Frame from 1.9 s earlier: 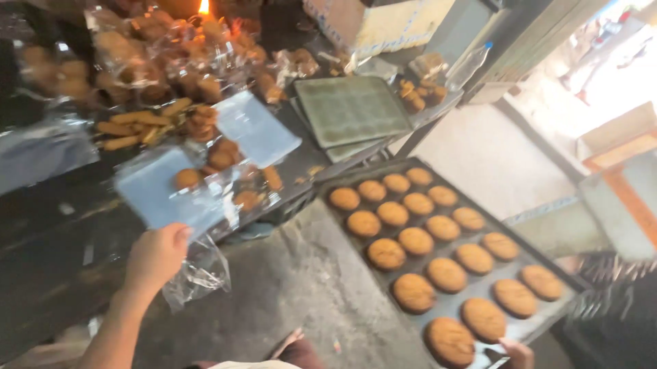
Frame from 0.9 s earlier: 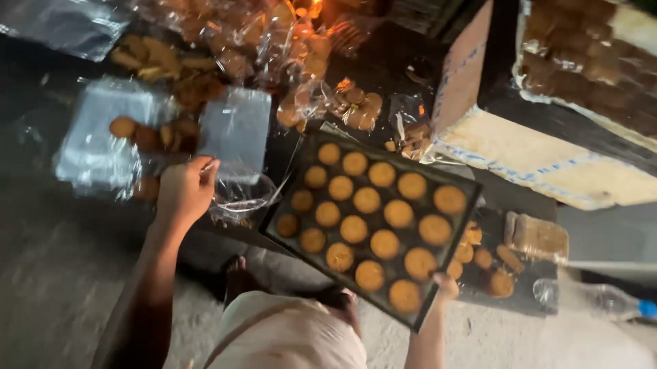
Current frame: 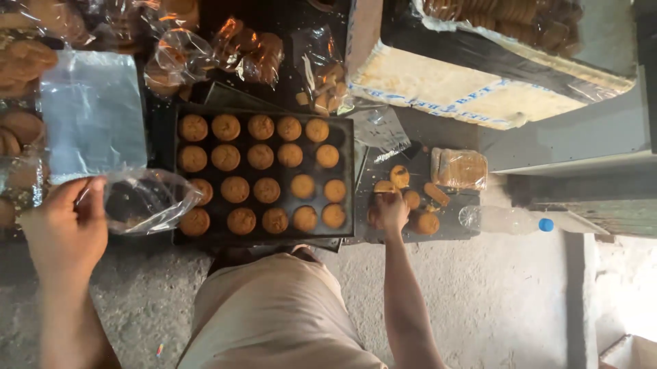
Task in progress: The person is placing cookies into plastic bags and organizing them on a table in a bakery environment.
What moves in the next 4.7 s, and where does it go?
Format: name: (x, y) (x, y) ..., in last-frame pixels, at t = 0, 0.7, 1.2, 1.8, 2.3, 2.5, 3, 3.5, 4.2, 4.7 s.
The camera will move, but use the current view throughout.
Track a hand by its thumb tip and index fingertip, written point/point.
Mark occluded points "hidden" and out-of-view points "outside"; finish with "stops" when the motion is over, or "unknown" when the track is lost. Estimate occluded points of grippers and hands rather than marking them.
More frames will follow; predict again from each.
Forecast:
clear plastic bag: (149, 201) (182, 174) (194, 173) (177, 191) (145, 230) (139, 240) (94, 241) (109, 226) (127, 241) (117, 223)
stack of round cookies: hidden hidden hidden (301, 192) (315, 163) (289, 159) (261, 164) (257, 173) (312, 135) (301, 171)
left hand: (98, 184)/(95, 184) (145, 150)/(138, 152) (159, 155)/(156, 153) (139, 173)/(136, 172) (100, 223)/(97, 218) (90, 240)/(87, 233) (41, 241)/(40, 236) (60, 220)/(57, 215) (76, 241)/(71, 235) (71, 216)/(70, 213)
right hand: (379, 198)/(387, 197) (388, 248)/(390, 231) (358, 197)/(365, 188) (296, 204)/(308, 185) (303, 169)/(319, 150) (282, 171)/(295, 150) (255, 173)/(265, 150) (255, 184)/(270, 152) (305, 144)/(322, 125) (299, 180)/(311, 151)

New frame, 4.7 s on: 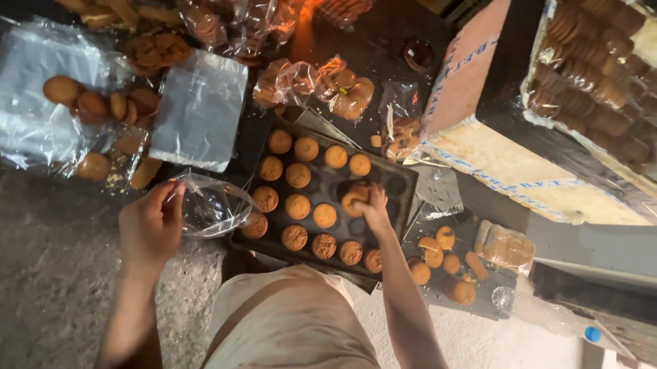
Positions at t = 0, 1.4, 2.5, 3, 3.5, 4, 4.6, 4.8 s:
clear plastic bag: (214, 205) (331, 181) (359, 211) (370, 219) (361, 219) (331, 196) (281, 207) (279, 208)
stack of round cookies: (356, 200) (349, 178) hidden hidden hidden (317, 199) (268, 207) (265, 208)
stack of round cookies: hidden hidden hidden hidden hidden (361, 234) (359, 202) (356, 200)
left hand: (183, 189)/(181, 185) (370, 208)/(367, 188) (354, 188)/(359, 177) (378, 198)/(381, 193) (365, 197)/(365, 191) (318, 171)/(317, 169) (257, 179)/(257, 178) (255, 184)/(254, 181)
right hand: (352, 208)/(370, 184) (345, 208)/(339, 182) (339, 220)/(332, 204) (348, 221)/(342, 197) (392, 222)/(382, 209) (343, 238)/(356, 223) (352, 220)/(361, 198) (352, 214)/(355, 190)

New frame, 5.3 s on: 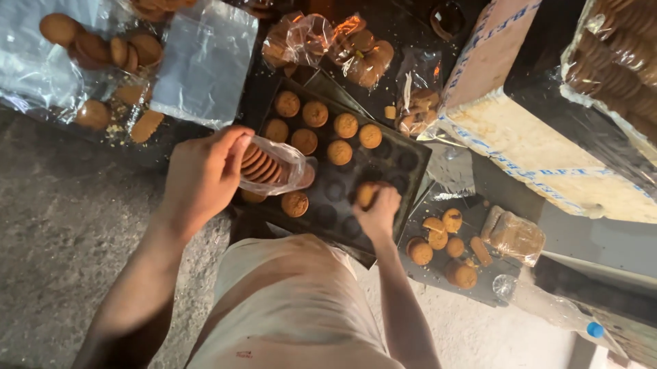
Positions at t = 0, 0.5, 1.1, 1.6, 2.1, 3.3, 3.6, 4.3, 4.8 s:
clear plastic bag: (275, 167) (233, 147) (115, 90) (169, 111) (269, 151) (277, 118) (291, 121) (267, 117) (295, 120)
stack of round cookies: (263, 165) (223, 145) (90, 83) (152, 109) (263, 151) (264, 115) (279, 119) (251, 123) (284, 127)
stack of round cookies: (368, 195) (343, 156) (304, 176) (305, 178) (338, 180) (347, 186) (348, 179) (364, 168) (366, 101)
left hand: (249, 139)/(249, 135) (213, 127)/(215, 122) (154, 99)/(157, 93) (168, 102)/(171, 96) (224, 127)/(225, 120) (246, 98)/(247, 92) (256, 101)/(258, 95) (299, 91)/(294, 89) (365, 56)/(365, 57)
right hand: (358, 204)/(374, 189) (337, 167)/(355, 150) (301, 188)/(316, 167) (305, 189)/(317, 165) (323, 190)/(333, 174) (336, 209)/(354, 176) (342, 191)/(363, 166) (354, 184)/(381, 161) (383, 131)/(376, 87)

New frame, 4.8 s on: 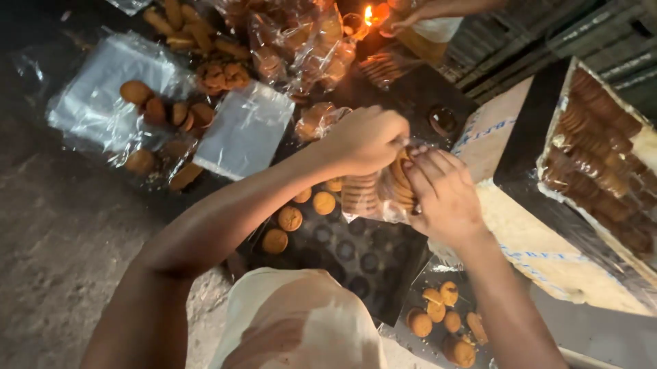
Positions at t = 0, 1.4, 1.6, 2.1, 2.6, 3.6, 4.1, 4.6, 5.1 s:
clear plastic bag: (375, 190) (404, 210) (383, 167) (375, 223) (422, 105) (423, 114) stops
clear plastic bag: hidden hidden hidden hidden hidden (251, 128) (323, 182) (343, 203) (314, 164)
stack of round cookies: (359, 193) hidden hidden (368, 220) (422, 98) stops
stack of round cookies: (404, 179) (404, 210) (395, 218) (381, 231) (418, 116) stops
left hand: (400, 146)/(399, 146) (454, 174)/(456, 164) (439, 195)/(442, 185) (334, 184)/(334, 175) (248, 251)/(244, 250) (250, 132)/(251, 128) (305, 188)/(313, 175) (273, 168)/(306, 185) (270, 147)/(278, 152)
right hand: (409, 202)/(412, 170) (457, 227)/(453, 199) (418, 230)/(439, 192) (401, 204)/(393, 204) (410, 121)/(414, 109) (405, 268)/(410, 265) (361, 203)/(361, 184) (364, 192)/(371, 180) (339, 165)/(346, 163)

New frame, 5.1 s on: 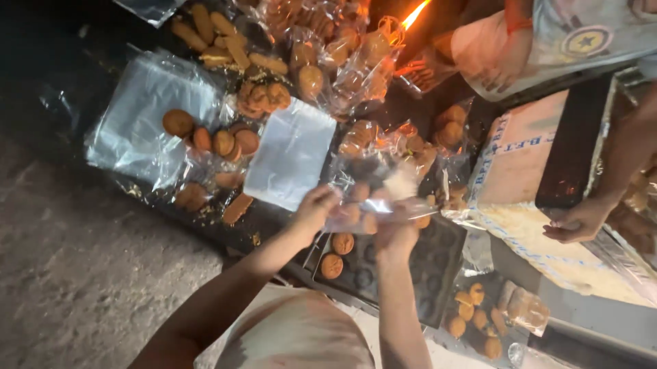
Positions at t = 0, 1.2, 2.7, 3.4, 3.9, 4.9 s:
clear plastic bag: (378, 210) (470, 267) (353, 229) (339, 247) (336, 268) (303, 261)
left hand: (334, 195)/(341, 198) (296, 158)/(263, 143) (393, 253)/(405, 234) (377, 282)/(378, 274) (326, 246)/(326, 236) (280, 248)/(273, 254)
right hand: (402, 210)/(407, 206) (515, 291)/(515, 283) (382, 257)/(377, 242) (335, 274)/(328, 267) (401, 233)/(393, 224) (371, 260)/(378, 230)

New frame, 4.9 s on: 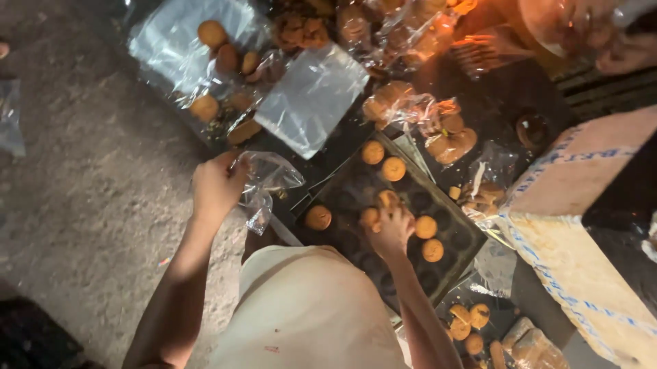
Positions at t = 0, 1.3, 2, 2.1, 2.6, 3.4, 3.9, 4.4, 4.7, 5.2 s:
clear plastic bag: (267, 182) (283, 177) (279, 187) (284, 187) (290, 192) (298, 195) (303, 190) (305, 192) (302, 190) (326, 181)
stack of round cookies: (382, 212) (355, 195) (363, 220) (359, 219) (378, 236) (396, 223) (377, 236) (408, 223) (373, 228) (370, 227)
left hand: (246, 159)/(239, 164) (264, 150)/(259, 147) (264, 157)/(258, 160) (268, 159)/(263, 161) (281, 161)/(273, 164) (287, 165)/(280, 167) (294, 161)/(285, 165) (296, 161)/(287, 164) (295, 161)/(287, 166) (315, 156)/(310, 154)
right hand: (354, 224)/(372, 197) (343, 202)/(357, 179) (356, 221)/(370, 205) (351, 228)/(364, 209) (363, 244)/(386, 230) (397, 226)/(410, 217) (367, 242)/(385, 226) (390, 229)/(423, 217) (362, 244)/(383, 219) (354, 233)/(375, 218)

